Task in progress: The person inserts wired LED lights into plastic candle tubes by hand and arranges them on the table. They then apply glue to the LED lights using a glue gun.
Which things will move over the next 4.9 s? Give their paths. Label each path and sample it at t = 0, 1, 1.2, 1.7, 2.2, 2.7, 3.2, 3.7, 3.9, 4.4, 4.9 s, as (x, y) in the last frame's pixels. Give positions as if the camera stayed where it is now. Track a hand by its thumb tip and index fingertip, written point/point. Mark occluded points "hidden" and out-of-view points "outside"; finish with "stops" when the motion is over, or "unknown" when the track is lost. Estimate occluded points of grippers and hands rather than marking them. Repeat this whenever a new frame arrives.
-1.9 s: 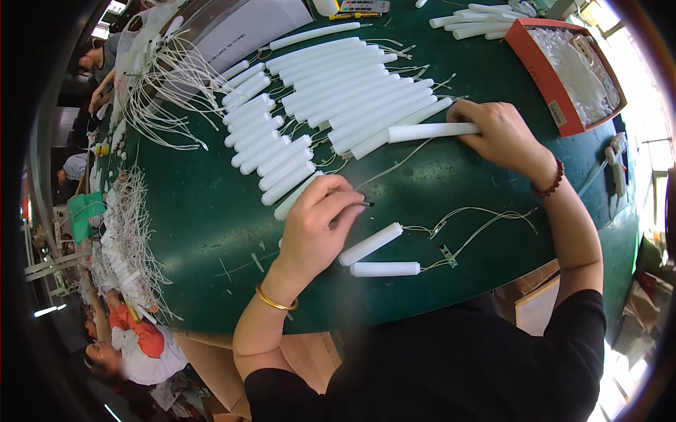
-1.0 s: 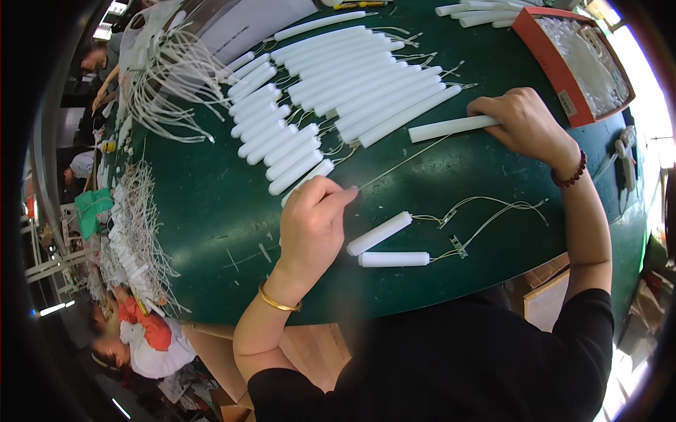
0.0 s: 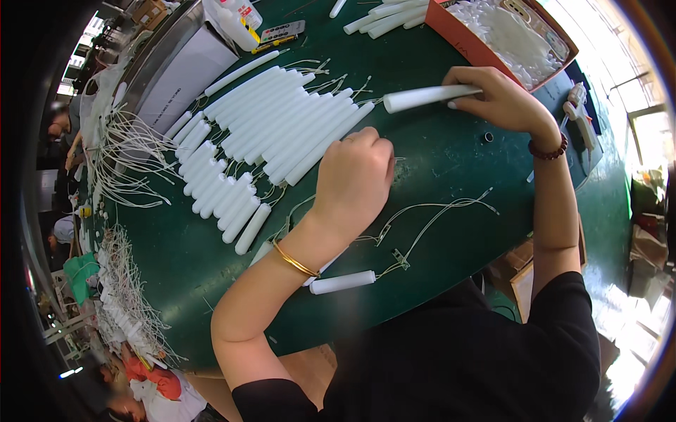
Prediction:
long white candle tube: (431, 96) (397, 144) (362, 166) (354, 161) (356, 153) (358, 158) (391, 164) (386, 167) stops
wired LED light with short white base: (294, 211) (292, 210) (292, 216) (303, 212) (297, 207) (298, 203) (322, 216) (321, 211) stops
left hand: (387, 162)/(384, 156) (280, 215)/(266, 210) (297, 232)/(282, 230) (295, 215)/(292, 215) (291, 211)/(288, 211) (293, 209)/(288, 208) (312, 222)/(309, 220) (312, 217)/(307, 213) stops
right hand: (452, 107)/(444, 89) (427, 129)/(406, 117) (401, 155)/(369, 138) (396, 147)/(384, 128) (388, 141)/(384, 132) (385, 137)/(384, 134) (423, 148)/(418, 132) (421, 150)/(413, 136) (417, 154)/(415, 141) (411, 154)/(410, 144) (415, 163)/(409, 146)

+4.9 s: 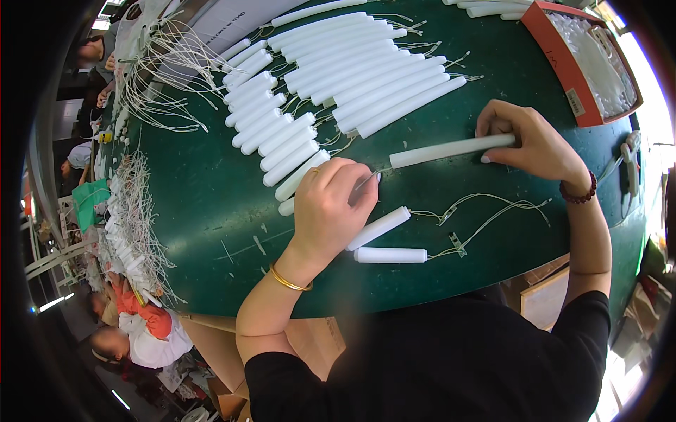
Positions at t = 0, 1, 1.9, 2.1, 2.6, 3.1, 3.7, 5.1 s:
long white candle tube: (452, 149) (451, 150) (493, 139) (481, 133) (481, 120) (546, 132) (446, 139) (446, 135)
wired LED light with short white base: (379, 172) (379, 169) (378, 171) (379, 170) (371, 169) (365, 170) (372, 168) (377, 164)
left hand: (370, 180)/(364, 178) (371, 175)/(363, 172) (364, 179)/(361, 176) (368, 177)/(361, 176) (365, 176)/(359, 178) (356, 176)/(350, 177) (364, 176)/(363, 167) (364, 169)/(362, 165)
right hand: (485, 151)/(483, 132) (479, 147)/(477, 135) (505, 133)/(494, 114) (505, 133)/(494, 118) (499, 121)/(494, 103) (568, 136)/(565, 121) (485, 142)/(470, 123) (478, 122)/(471, 106)

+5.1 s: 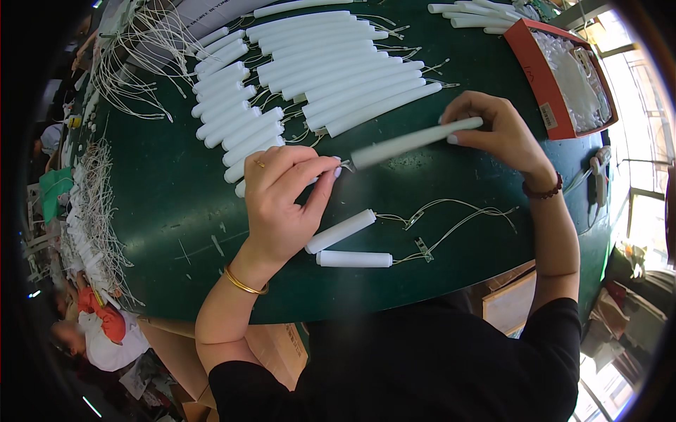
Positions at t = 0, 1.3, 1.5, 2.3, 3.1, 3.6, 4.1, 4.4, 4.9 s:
long white candle tube: (416, 139) (429, 158) (426, 164) (413, 145) (418, 149) (413, 147) (414, 151) (407, 150) (400, 151)
wired LED light with short white base: (344, 165) (350, 173) (349, 175) (350, 167) (344, 166) (344, 164) (344, 168) (341, 171) (334, 174)
left hand: (330, 169)/(329, 164) (338, 178)/(337, 180) (336, 175)/(332, 178) (338, 176)/(337, 167) (329, 173)/(332, 166) (325, 174)/(335, 161) (329, 172)/(336, 159) (336, 176)/(340, 161) (327, 183)/(326, 173)
right hand: (450, 128)/(444, 113) (462, 160)/(451, 138) (459, 153)/(450, 130) (462, 135)/(455, 132) (449, 140)/(452, 125) (443, 154)/(438, 131) (446, 148)/(440, 129) (443, 149)/(437, 130) (445, 144)/(434, 129)

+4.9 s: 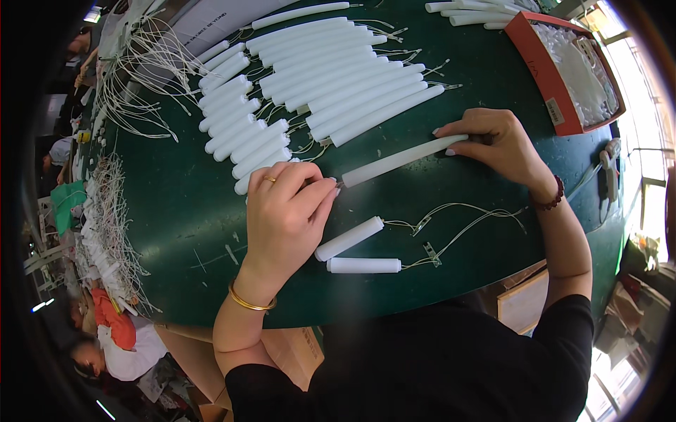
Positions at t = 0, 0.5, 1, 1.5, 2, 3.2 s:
long white candle tube: (405, 157) (401, 162) (387, 145) (382, 142) stops
long white candle tube: hidden hidden hidden (454, 15) (548, 156) (537, 156)
wired LED light with short white base: (339, 185) (342, 188) (337, 162) (310, 168) stops
wired LED light with short white base: (432, 254) (432, 254) (432, 254) (432, 254) (428, 260) (467, 243)
wired LED light with short white base: (421, 225) (421, 225) (421, 225) (421, 225) (503, 205) (500, 192)
left hand: (334, 192)/(332, 183) (331, 184)/(328, 184) (333, 169)/(334, 158) (420, 224)/(426, 213) (471, 198)/(474, 197) (481, 191)/(467, 193)
right hand: (450, 147)/(438, 133) (451, 149)/(437, 134) (429, 128)/(429, 102) (457, 19)/(454, 5) (550, 169)/(548, 142) (546, 164)/(537, 143)

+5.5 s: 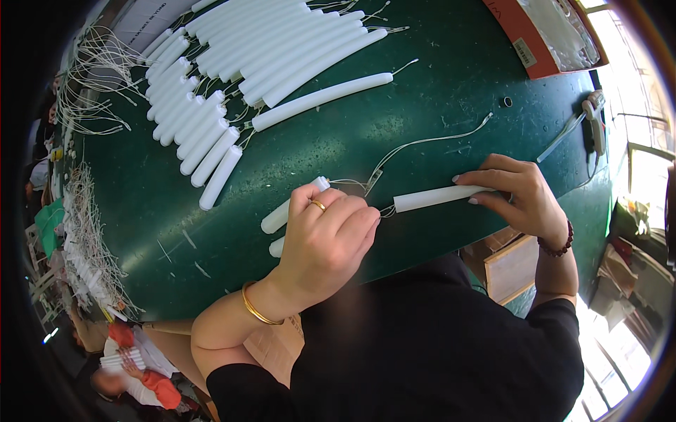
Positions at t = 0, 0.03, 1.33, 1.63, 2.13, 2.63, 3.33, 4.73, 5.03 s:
long white candle tube: (446, 194) (446, 194) (428, 150) (421, 150) (427, 167) (403, 177) stops
long white candle tube: hidden hidden hidden hidden hidden hidden outside (401, 125) (411, 124)
wired LED light with short white base: (384, 212) (385, 212) (355, 162) (347, 173) (354, 184) (352, 202) (326, 212) stops
wired LED light with short white base: (373, 181) (373, 181) (373, 181) (373, 181) (373, 181) (373, 181) (402, 99) (355, 174) (361, 162)
left hand: (365, 217)/(369, 214) (365, 218)/(370, 215) (335, 182)/(349, 169) (337, 180)/(344, 164) (341, 203)/(349, 179) (354, 210)/(348, 197) (409, 102)/(403, 89) (356, 187)/(335, 176) (350, 176)/(340, 169)
right hand: (478, 198)/(462, 180) (478, 199)/(462, 181) (474, 155)/(468, 136) (470, 152)/(464, 130) (468, 169)/(460, 148) (474, 140)/(458, 107) outside (431, 129)/(407, 100) (446, 113)/(428, 98)

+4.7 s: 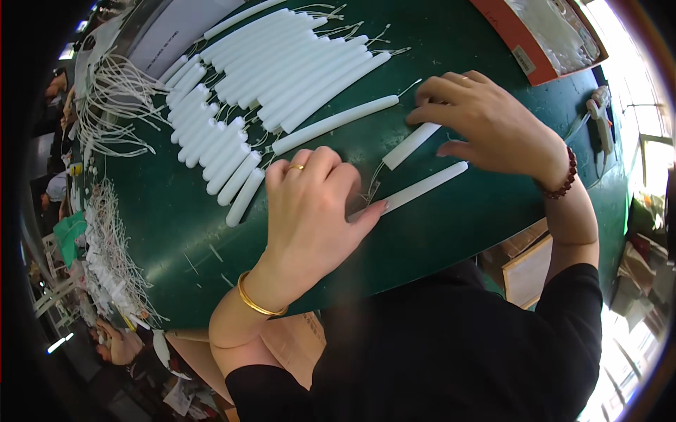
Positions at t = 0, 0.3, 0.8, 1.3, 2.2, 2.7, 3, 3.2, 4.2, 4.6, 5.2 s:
long white candle tube: (413, 142) (421, 141) (426, 124) (423, 115) (418, 114) (419, 122) (419, 120) (420, 122) (405, 110) (397, 112) (368, 125)
wired LED light with short white base: (372, 190) (376, 179) (363, 159) (360, 152) (355, 146) (357, 151) (357, 152) (358, 152) (342, 148) (331, 148) (307, 157)
left hand: (372, 202)/(352, 193) (367, 191)/(358, 185) (351, 168)/(351, 166) (348, 158)/(349, 154) (337, 161)/(346, 148) (342, 164)/(348, 152) (341, 164)/(350, 153) (340, 163)/(350, 152) (338, 156)/(346, 131) (338, 159)/(339, 127) (349, 225)/(344, 205)
right hand: (441, 144)/(416, 118) (454, 128)/(436, 115) (456, 125)/(428, 108) (449, 119)/(435, 101) (449, 103)/(442, 91) (449, 106)/(450, 95) (449, 101)/(451, 100) (449, 101)/(445, 93) (448, 97)/(439, 85) (441, 101)/(430, 88) (419, 158)/(416, 131)

